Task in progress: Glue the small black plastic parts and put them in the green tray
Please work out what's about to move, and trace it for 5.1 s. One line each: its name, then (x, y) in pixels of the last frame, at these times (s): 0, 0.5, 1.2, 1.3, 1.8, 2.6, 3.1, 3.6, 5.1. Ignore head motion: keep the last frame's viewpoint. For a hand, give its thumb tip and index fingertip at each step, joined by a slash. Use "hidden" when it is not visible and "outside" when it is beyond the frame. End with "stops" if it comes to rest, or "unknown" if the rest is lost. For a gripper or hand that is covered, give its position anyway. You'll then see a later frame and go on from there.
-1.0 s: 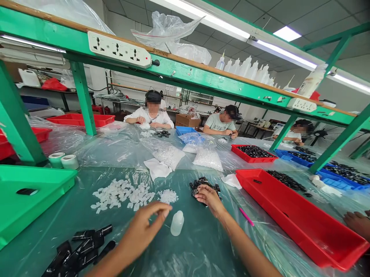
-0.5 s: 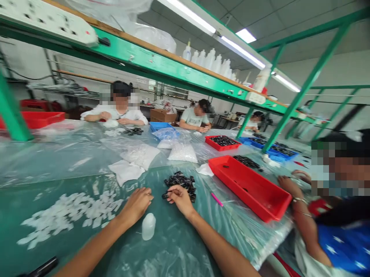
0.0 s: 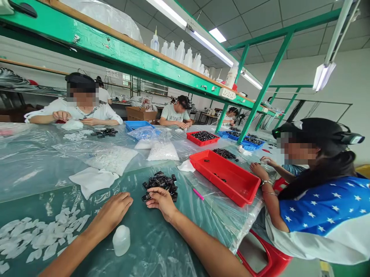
small black plastic part: (146, 198) (143, 198) (136, 205) (136, 205) (135, 205) (145, 195) (146, 192) (154, 186) hidden
white wiping cloth: (94, 181) (94, 181) (94, 181) (94, 181) (94, 181) (94, 181) (106, 178) (146, 185) (111, 183)
tiny white plastic insert: hidden (131, 203) (131, 208) (131, 208) (133, 206) (144, 195) (144, 192) hidden hidden
left hand: (133, 202)/(133, 206) (131, 199)/(135, 200) (130, 206)/(135, 205) (130, 206)/(134, 205) (129, 206)/(131, 206) (116, 192)/(118, 193) (102, 178)/(103, 176) (151, 184)/(149, 184) (78, 211)/(76, 195)
right hand: (149, 190)/(148, 191) (147, 198)/(146, 191) (143, 202)/(141, 196) (143, 202)/(141, 196) (142, 204)/(141, 197) (149, 195)/(149, 189) (152, 190)/(150, 186) (158, 186)/(157, 180) (158, 193)/(149, 191)

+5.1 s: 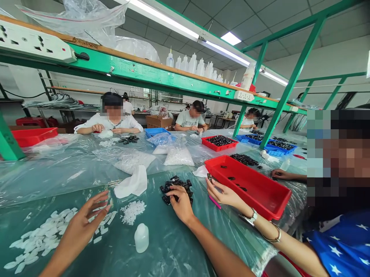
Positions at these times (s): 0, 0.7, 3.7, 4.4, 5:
oblong black plastic part: (209, 178) (209, 181) (202, 210) (178, 249) outside
left hand: (110, 205)/(108, 192) (214, 174)/(211, 180) (203, 212)/(204, 203) (175, 268)/(182, 258) outside
right hand: (174, 197)/(166, 194) (192, 184)/(189, 185) unknown

